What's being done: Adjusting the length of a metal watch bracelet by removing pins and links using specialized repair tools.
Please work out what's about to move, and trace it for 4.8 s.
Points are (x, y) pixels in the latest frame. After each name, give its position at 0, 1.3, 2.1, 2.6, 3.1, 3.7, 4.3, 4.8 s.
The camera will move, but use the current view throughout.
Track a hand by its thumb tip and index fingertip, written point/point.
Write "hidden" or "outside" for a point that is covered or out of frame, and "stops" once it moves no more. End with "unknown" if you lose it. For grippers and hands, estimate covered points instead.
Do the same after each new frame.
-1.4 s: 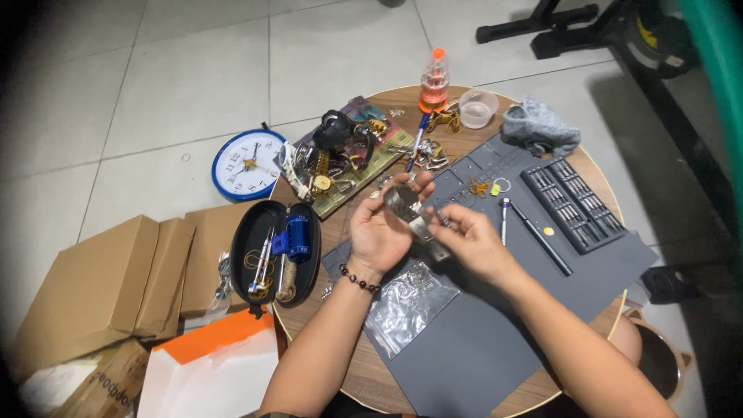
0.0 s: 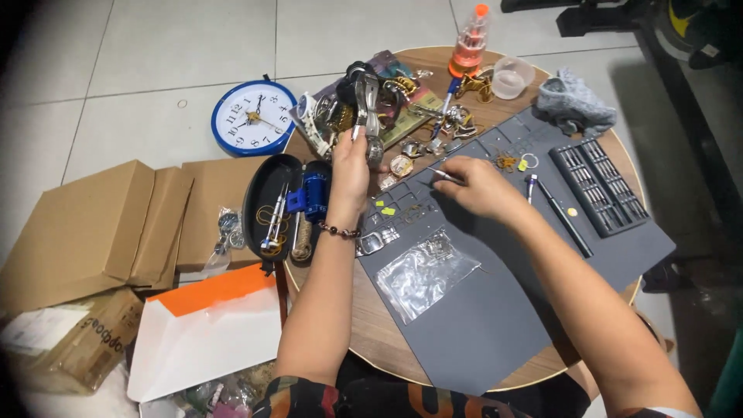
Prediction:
silver metal bracelet watch: (367, 114) (359, 112) (451, 174) (448, 178) (444, 174) (447, 179) (455, 178) (451, 173)
slim silver precision screwdriver: (448, 178) hidden (475, 190) (478, 201) (487, 210) hidden hidden hidden
left hand: (362, 129)/(375, 135) (373, 149)/(371, 126) (470, 194)/(465, 189) (478, 190)/(462, 188) (473, 187)/(457, 181) (475, 189)/(460, 183) (481, 190)/(469, 184) (470, 177)/(463, 176)
right hand: (438, 186)/(435, 178) (417, 193)/(415, 181) (482, 202)/(488, 194) (492, 217)/(485, 201) (498, 222)/(481, 196) (512, 216)/(494, 202) (516, 205)/(497, 188) (501, 203)/(489, 179)

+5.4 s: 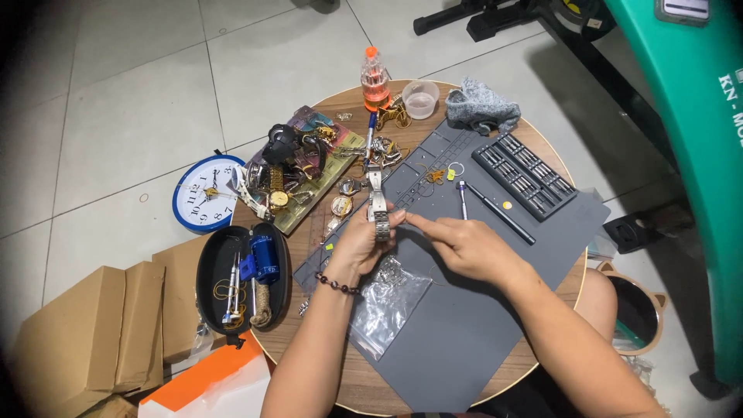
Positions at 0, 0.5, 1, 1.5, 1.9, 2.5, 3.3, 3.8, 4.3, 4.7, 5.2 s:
slim silver precision screwdriver: hidden hidden hidden hidden hidden hidden (430, 222) (453, 232) (427, 222) stops
right hand: (436, 235)/(409, 217) (435, 225)/(418, 201) (424, 227)/(411, 205) (426, 226)/(411, 204) (427, 224)/(408, 208) (433, 225)/(411, 204) (432, 223)/(412, 212) (442, 217)/(420, 206) (424, 223)/(408, 205) stops

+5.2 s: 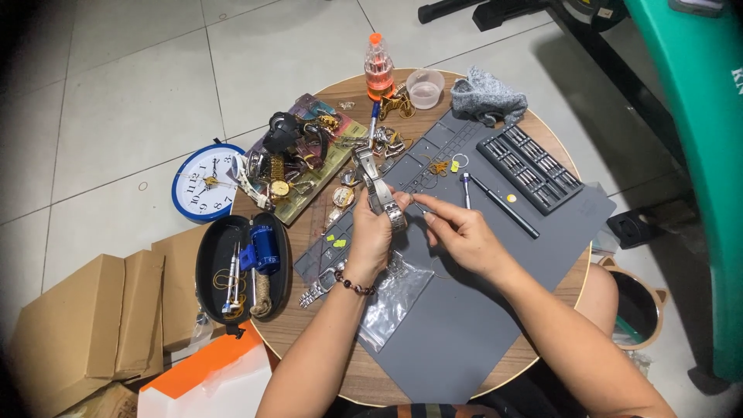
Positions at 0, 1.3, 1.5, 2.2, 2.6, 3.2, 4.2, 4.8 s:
silver metal bracelet watch: (381, 192) (384, 190) (384, 190) (383, 191) (382, 196) (382, 195) (408, 205) (412, 214)
left hand: (408, 195)/(393, 191) (410, 198)/(394, 191) (409, 197)/(394, 190) (408, 199)/(393, 191) (406, 200)/(392, 196) (410, 200)/(396, 195) (399, 213)/(407, 210) (400, 207)/(407, 206)
right hand: (431, 215)/(414, 197) (432, 217)/(414, 201) (433, 216)/(414, 202) (433, 220)/(415, 201) (437, 226)/(415, 207) (436, 214)/(418, 194) (423, 213)/(400, 201) (418, 214)/(397, 200)

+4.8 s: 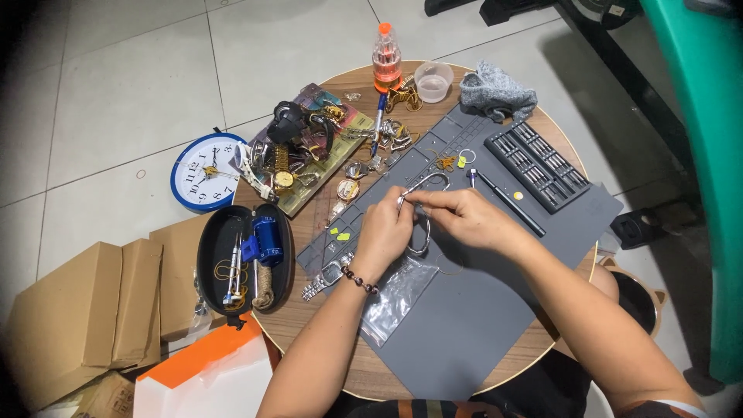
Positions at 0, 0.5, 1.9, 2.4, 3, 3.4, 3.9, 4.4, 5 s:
left hand: (406, 201)/(413, 200) (404, 201)/(411, 199) (414, 201)/(416, 188) (406, 189)/(406, 178) (405, 192)/(404, 180) (402, 190)/(402, 176) stops
right hand: (425, 208)/(404, 194) (429, 207)/(406, 194) (437, 204)/(435, 206) (444, 192)/(439, 189) (443, 195)/(433, 190) (439, 194)/(432, 193) (434, 198)/(432, 189) (433, 200)/(432, 190) (431, 196)/(429, 196)

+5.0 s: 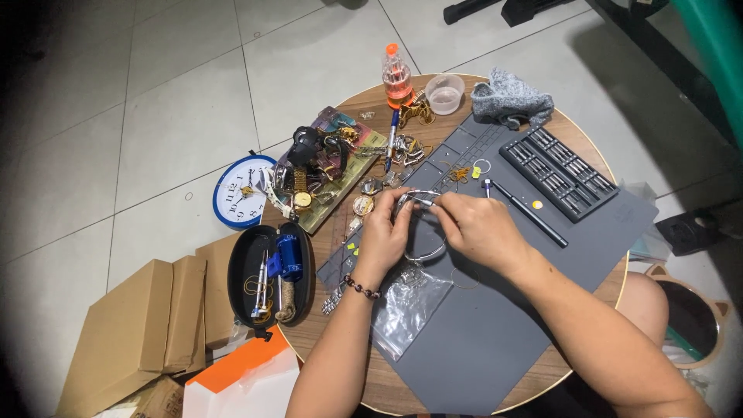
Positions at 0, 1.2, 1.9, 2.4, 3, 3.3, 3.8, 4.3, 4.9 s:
silver metal bracelet watch: (420, 221) (420, 219) (394, 202) (377, 200) (373, 208) (398, 196) (392, 197) (394, 193) (394, 199)
slim silver precision screwdriver: (428, 204) (428, 203) (454, 227) (461, 232) (471, 238) stops
left hand: (407, 202)/(410, 190) (408, 203)/(410, 189) (372, 182)/(379, 174) (351, 184)/(350, 165) (355, 186)/(360, 173) (379, 186)/(384, 171) (384, 190)/(389, 168) (402, 201)/(396, 173) (403, 208)/(402, 187)
right hand: (438, 210)/(437, 209) (436, 207)/(439, 207) (457, 240)/(459, 232) (407, 203)/(402, 200) (398, 240)/(393, 241) (438, 188)/(431, 184) (399, 191)/(393, 185) (407, 196)/(407, 197) (407, 204)/(407, 204)

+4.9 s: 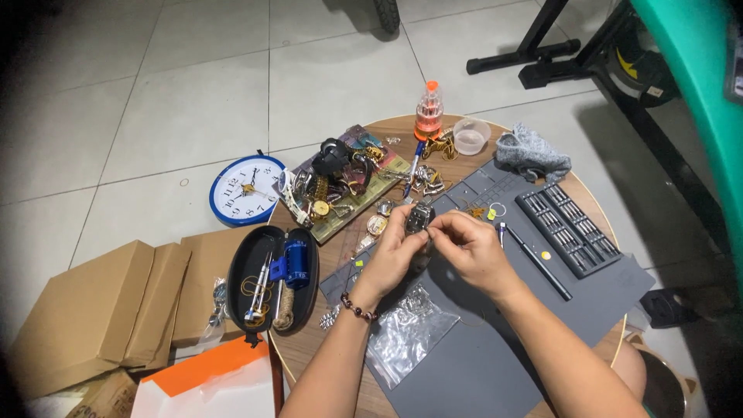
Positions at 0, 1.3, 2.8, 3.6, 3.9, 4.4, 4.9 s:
silver metal bracelet watch: (418, 224) (414, 220) (383, 246) (405, 272) (414, 273) (425, 281) (421, 286)
orange and clear screwdriver bit case: hidden hidden (425, 104) (395, 176) (411, 194) (413, 207) (405, 208)
left hand: (425, 234)/(425, 214) (424, 229)/(416, 209) (371, 208)/(377, 220) (375, 197)/(409, 195) (394, 194)/(425, 199) (386, 214)/(427, 222) (385, 205)/(427, 217)
right hand: (432, 231)/(432, 231) (433, 236)/(427, 224) (414, 122)/(440, 95) (399, 219)/(395, 171) (410, 191)/(410, 176) (407, 194)/(413, 189) (411, 190)/(405, 163)

